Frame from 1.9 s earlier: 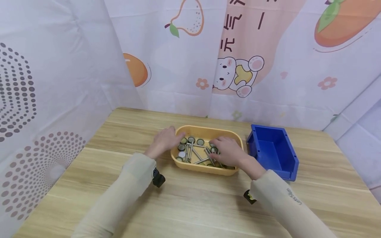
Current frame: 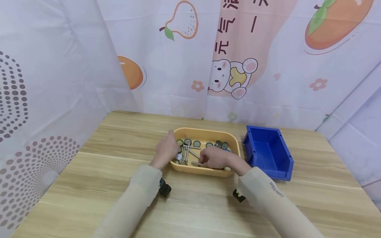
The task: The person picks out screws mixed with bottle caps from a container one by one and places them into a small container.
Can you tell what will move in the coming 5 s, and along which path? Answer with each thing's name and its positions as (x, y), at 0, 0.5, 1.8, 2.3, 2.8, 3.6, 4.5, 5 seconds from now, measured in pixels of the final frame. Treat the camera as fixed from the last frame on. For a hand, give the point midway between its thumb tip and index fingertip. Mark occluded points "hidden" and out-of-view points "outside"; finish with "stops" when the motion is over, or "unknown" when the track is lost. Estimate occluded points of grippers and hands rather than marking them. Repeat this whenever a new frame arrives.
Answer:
long silver screw: (198, 164) (200, 153) (238, 126) (254, 129) (260, 137) (262, 149) stops
right hand: (204, 166) (207, 160) (243, 134) (261, 135) (267, 143) (255, 131) (208, 139) (195, 148)

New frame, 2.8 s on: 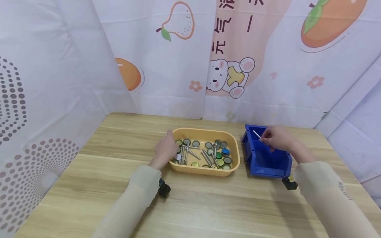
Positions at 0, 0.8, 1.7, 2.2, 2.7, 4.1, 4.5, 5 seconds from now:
long silver screw: (258, 136) (260, 148) stops
right hand: (266, 142) (253, 130) (207, 139) (194, 148) (195, 154) (199, 153) (198, 151) (200, 148)

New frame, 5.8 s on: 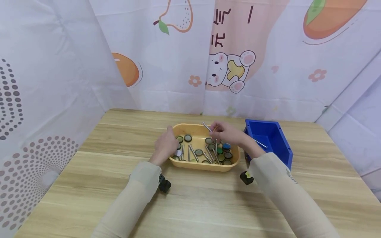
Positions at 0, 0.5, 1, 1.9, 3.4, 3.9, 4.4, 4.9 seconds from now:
long silver screw: (207, 128) (228, 119) (251, 119) (259, 142) hidden hidden hidden hidden
right hand: (214, 134) (234, 125) (257, 126) (264, 137) (228, 134) (216, 152) (211, 160) (209, 163)

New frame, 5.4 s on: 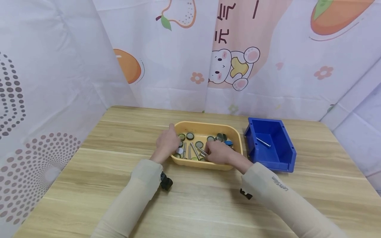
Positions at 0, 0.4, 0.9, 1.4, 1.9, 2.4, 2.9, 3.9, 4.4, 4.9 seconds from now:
long silver screw: (203, 152) (201, 149) (203, 143) (208, 136) (218, 127) (238, 120) (258, 123) hidden hidden hidden
right hand: (208, 157) (207, 154) (210, 150) (214, 144) (224, 134) (243, 127) (263, 130) (263, 127) (243, 131) (228, 137)

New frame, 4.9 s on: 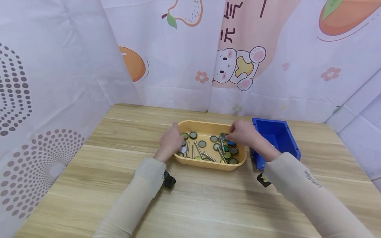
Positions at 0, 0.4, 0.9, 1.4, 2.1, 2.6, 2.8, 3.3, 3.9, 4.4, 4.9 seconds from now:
long silver flat-head screw: (223, 144) (223, 144) (220, 142) (218, 143) (221, 138) (215, 139) (214, 138) (224, 132) (247, 123) (266, 122) (266, 140)
right hand: (232, 137) (225, 145) (224, 148) (225, 149) (226, 146) (219, 145) (219, 144) (227, 138) (250, 128) (269, 128) (273, 138)

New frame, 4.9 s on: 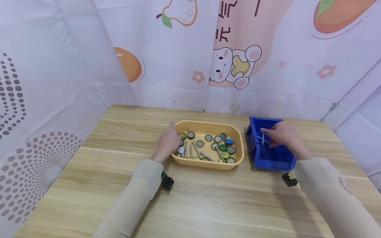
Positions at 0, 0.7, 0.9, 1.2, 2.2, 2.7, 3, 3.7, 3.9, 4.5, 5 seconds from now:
long silver screw: (220, 154) (220, 154) (220, 154) (220, 154) (220, 154) (212, 154) (211, 151) (214, 150) (213, 151) (213, 152) (217, 142)
right hand: (270, 137) (263, 128) (258, 126) (244, 128) (220, 158) (223, 156) (221, 157) (221, 156) (222, 154) (219, 157) (224, 148)

